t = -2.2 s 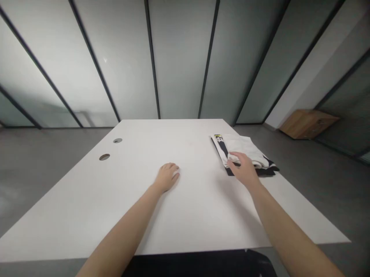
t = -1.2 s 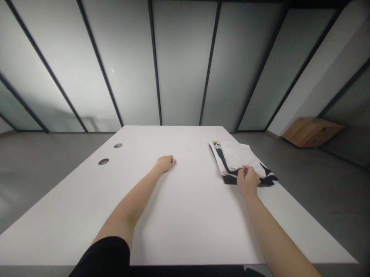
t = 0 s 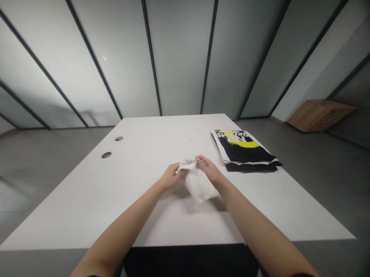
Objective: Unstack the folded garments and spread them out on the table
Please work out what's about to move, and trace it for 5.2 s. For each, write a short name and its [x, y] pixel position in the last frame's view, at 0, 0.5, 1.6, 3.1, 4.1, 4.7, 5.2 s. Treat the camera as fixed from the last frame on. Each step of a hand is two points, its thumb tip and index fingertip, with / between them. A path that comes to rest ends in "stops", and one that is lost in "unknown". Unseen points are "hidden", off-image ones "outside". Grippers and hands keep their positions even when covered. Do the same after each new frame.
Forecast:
white T-shirt: [198, 182] [183, 174] [198, 183] [171, 168] [178, 167] [170, 164] [182, 169]
left hand: [187, 169]/[187, 171] [166, 156]/[170, 156] [188, 176]/[185, 180] [166, 164]/[160, 152] unknown

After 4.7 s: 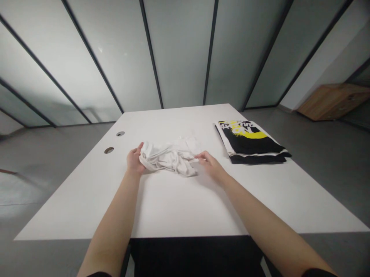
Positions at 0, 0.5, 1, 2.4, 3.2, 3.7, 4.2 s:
white T-shirt: [171, 158] [183, 163] hidden [113, 148] [106, 163] stops
black T-shirt with yellow and white print: [249, 138] [249, 138] [249, 138] [249, 137] [232, 160] [194, 161] [192, 165]
left hand: [140, 146]/[143, 142] [171, 165]/[170, 161] unknown
right hand: [199, 161]/[196, 160] [204, 152]/[199, 157] [197, 196]/[177, 185] [240, 148]/[243, 142] [200, 161]/[194, 161] [202, 157]/[199, 153] [213, 146]/[206, 150]

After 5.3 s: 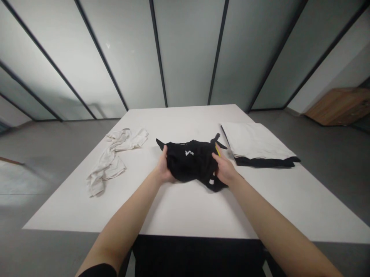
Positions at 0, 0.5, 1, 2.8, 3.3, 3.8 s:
black T-shirt with yellow and white print: [192, 162] [173, 150] hidden [120, 162] stops
cream trousers: [255, 142] [255, 142] [255, 142] [212, 160] [215, 164] [211, 164]
left hand: [169, 145]/[181, 152] [166, 147]/[167, 135] unknown
right hand: [212, 153]/[211, 144] [203, 164]/[197, 153] [191, 184]/[183, 178] [207, 158]/[206, 159] [189, 171]/[188, 172] [218, 147]/[211, 147]

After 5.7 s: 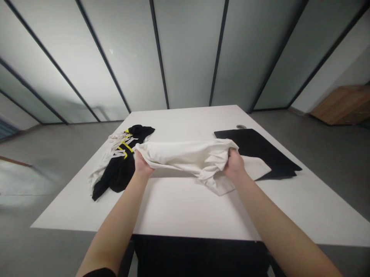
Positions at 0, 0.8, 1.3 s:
cream trousers: [197, 159] [117, 151] [124, 148]
left hand: [140, 142]/[156, 141] [54, 140]/[64, 118] [144, 121]/[127, 114]

